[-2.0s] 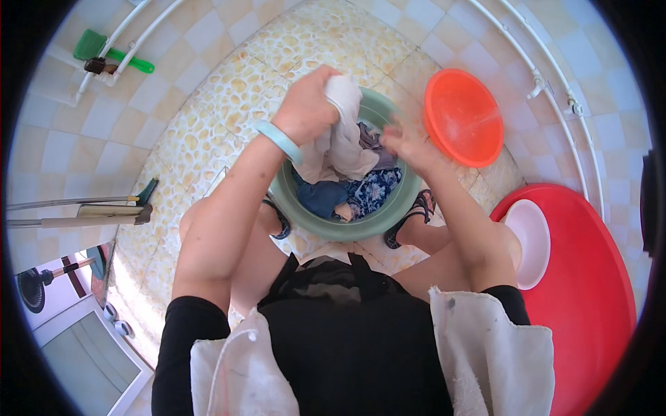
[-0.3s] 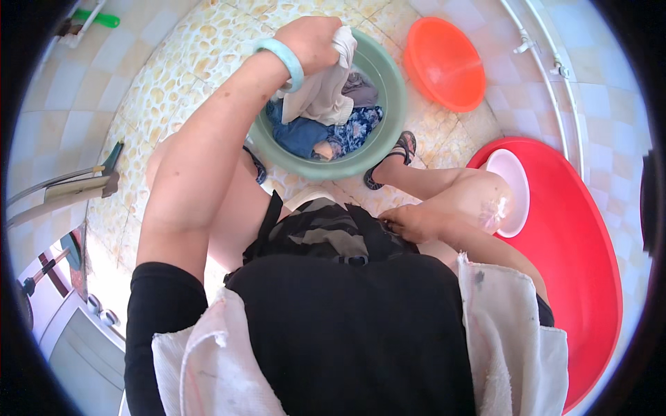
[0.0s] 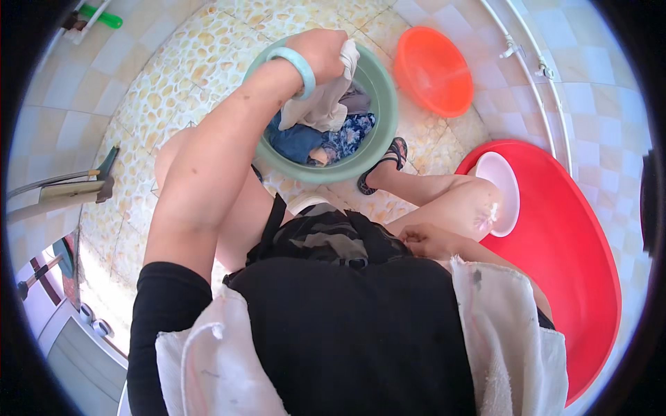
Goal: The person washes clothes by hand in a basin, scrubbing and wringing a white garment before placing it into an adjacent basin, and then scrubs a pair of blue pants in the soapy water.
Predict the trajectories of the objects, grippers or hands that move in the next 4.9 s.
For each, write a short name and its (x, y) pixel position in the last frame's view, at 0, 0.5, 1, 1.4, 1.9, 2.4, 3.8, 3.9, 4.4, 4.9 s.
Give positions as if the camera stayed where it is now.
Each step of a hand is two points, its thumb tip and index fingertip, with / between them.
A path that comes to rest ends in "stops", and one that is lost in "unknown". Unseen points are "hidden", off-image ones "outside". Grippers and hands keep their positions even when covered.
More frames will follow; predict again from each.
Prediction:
white garment: (323, 96) (323, 95) (323, 99) (315, 95) (302, 97) (306, 98) (304, 96) (301, 94) (315, 76) (338, 95)
left hand: (335, 57)/(339, 44) (328, 54)/(333, 43) (321, 57)/(321, 44) (304, 56)/(306, 43) (273, 61)/(274, 44) (280, 63)/(283, 45) (275, 64)/(272, 48) (275, 62)/(271, 47) (300, 44)/(297, 27) (276, 121)/(286, 89)
right hand: (402, 244)/(394, 246) (456, 207)/(453, 211) (368, 222)/(364, 215) (362, 229)/(355, 222) (490, 209)/(488, 203) (476, 186)/(475, 184) (520, 177)/(515, 175) (517, 163)/(513, 160) (399, 76)/(393, 56) (365, 74)/(351, 54)

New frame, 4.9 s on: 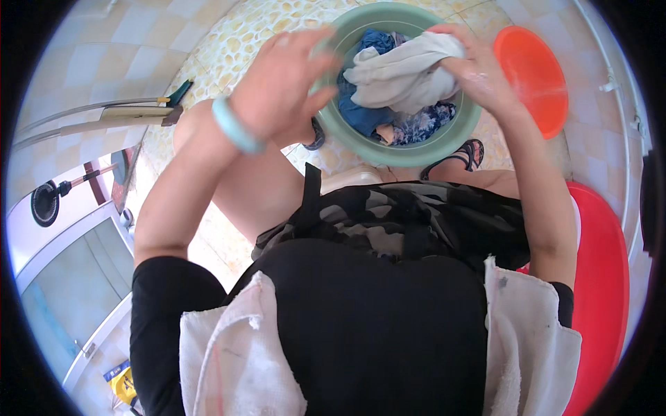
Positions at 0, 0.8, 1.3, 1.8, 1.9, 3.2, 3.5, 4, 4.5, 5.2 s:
white garment: (404, 73) (424, 68) (423, 66) (415, 55) (419, 49) (430, 61) (421, 62) (414, 67) (411, 56) (414, 59)
left hand: (323, 87)/(337, 56) (151, 188)/(149, 187) (287, 212)/(291, 188) (191, 45)/(189, 43) (179, 34)/(177, 31) (184, 96)/(188, 89) (189, 88)/(202, 68) (383, 151)/(385, 144) (380, 44)/(362, 29) (314, 180)/(310, 172)
right hand: (437, 56)/(424, 31) (456, 43)/(445, 15) (451, 45)/(444, 22) (441, 33)/(430, 8) (436, 25)/(424, 0) (458, 50)/(449, 26) (457, 59)/(448, 34) (457, 67)/(443, 39) (432, 36)/(419, 13) (440, 38)/(429, 16)

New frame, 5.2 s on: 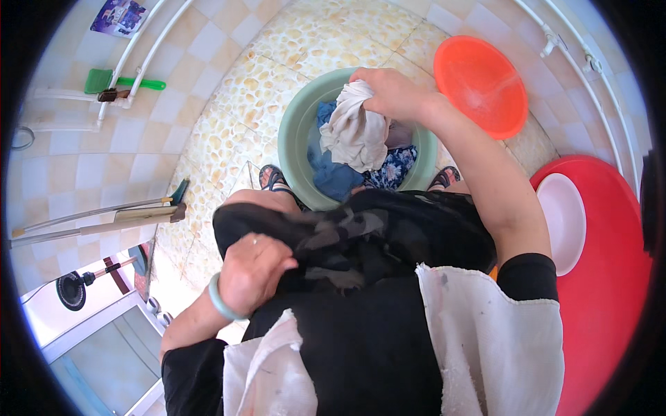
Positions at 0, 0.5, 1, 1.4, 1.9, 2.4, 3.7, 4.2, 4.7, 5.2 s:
white garment: (355, 128) (360, 128) (359, 129) (349, 103) (291, 101) (354, 124) (354, 129) (349, 137) (354, 136) (338, 141)
left hand: (289, 259)/(283, 254) (333, 227)/(339, 209) (404, 243)/(409, 233) (322, 125)/(322, 116) (362, 133)/(349, 104) (349, 141)/(334, 116) (347, 134)/(344, 134) (340, 136)/(335, 133) (347, 125)/(339, 126) (337, 145)/(332, 135)
right hand: (370, 101)/(357, 82) (376, 103)/(363, 84) (378, 104)/(363, 84) (357, 87)/(339, 62) (282, 90)/(265, 69) (375, 115)/(376, 100) (367, 109)/(367, 105) (355, 123)/(352, 118) (364, 114)/(363, 109) (349, 129)/(346, 125)

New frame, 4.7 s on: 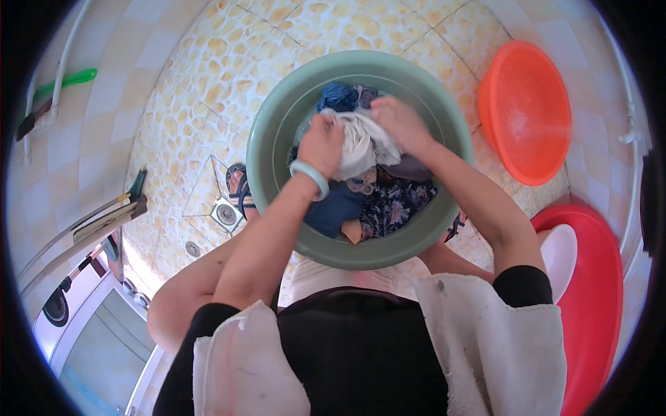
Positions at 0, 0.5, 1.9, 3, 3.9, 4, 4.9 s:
white garment: (354, 144) (330, 139) (356, 127) (329, 141) (338, 129) (332, 131) (337, 134)
left hand: (346, 129)/(335, 123) (328, 142)/(323, 125) (335, 99)/(328, 104) (316, 127)/(310, 132) (350, 157)/(333, 117) stops
right hand: (373, 117)/(371, 104) (348, 126)/(343, 118) (369, 90)/(367, 94) (333, 109)/(339, 111) (369, 146)/(368, 135) (381, 154)/(380, 142) (631, 145)/(633, 147)

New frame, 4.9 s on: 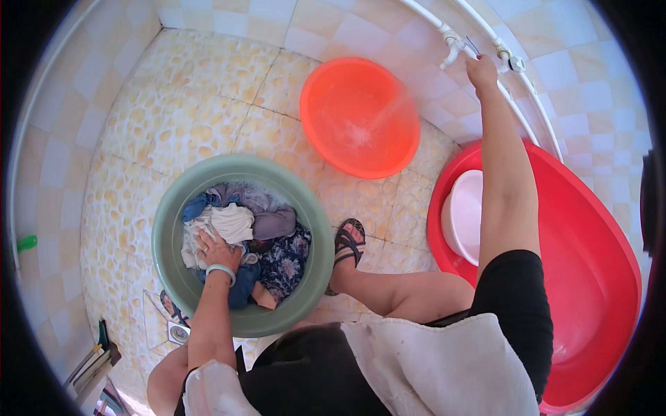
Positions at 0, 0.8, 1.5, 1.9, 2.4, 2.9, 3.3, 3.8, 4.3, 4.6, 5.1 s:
white garment: (221, 231) (221, 230) (221, 228) (218, 230) (219, 221) (204, 215) (235, 221) (235, 272) (245, 247) (241, 247) (250, 254)
left hand: (238, 248)/(209, 224) (237, 247)/(210, 225) (242, 243)/(214, 220) (228, 250)/(211, 225) (191, 242)/(193, 241) (170, 253)/(175, 248) (211, 242)/(217, 240) (184, 235)/(198, 214) (233, 250)/(238, 231) (227, 257)/(229, 245) (222, 260)/(201, 243)
right hand: (468, 57)/(474, 56) (471, 56)/(474, 56) (472, 59)/(474, 58) (327, 166)/(319, 143) (243, 206)/(235, 190) (197, 233)/(171, 201) (224, 209)/(215, 190) (299, 312)/(269, 303) (237, 172)/(222, 197) (217, 179)/(204, 185) (209, 245)/(204, 236)

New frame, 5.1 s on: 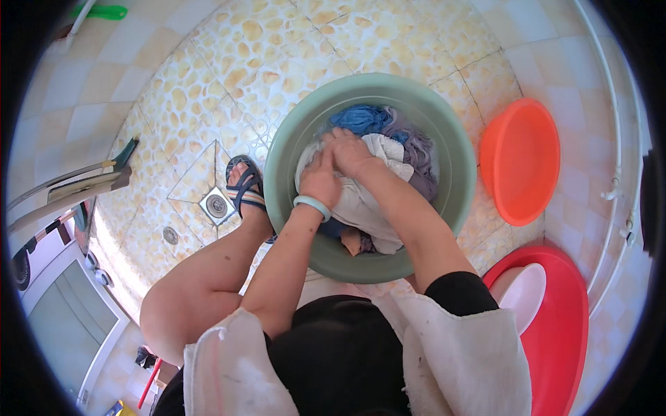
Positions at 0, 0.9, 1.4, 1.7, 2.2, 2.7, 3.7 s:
left hand: (334, 173)/(327, 143) (320, 143)/(342, 140) (330, 148)/(340, 140) (331, 147)/(339, 141) (304, 145)/(316, 142) (307, 146)/(321, 146) (321, 135)/(337, 138)
right hand: (329, 150)/(328, 137) (326, 190)/(325, 183) (329, 161)/(332, 148) (338, 155)/(331, 148) (345, 124)/(347, 114) (340, 133)/(337, 129) (325, 168)/(323, 159)

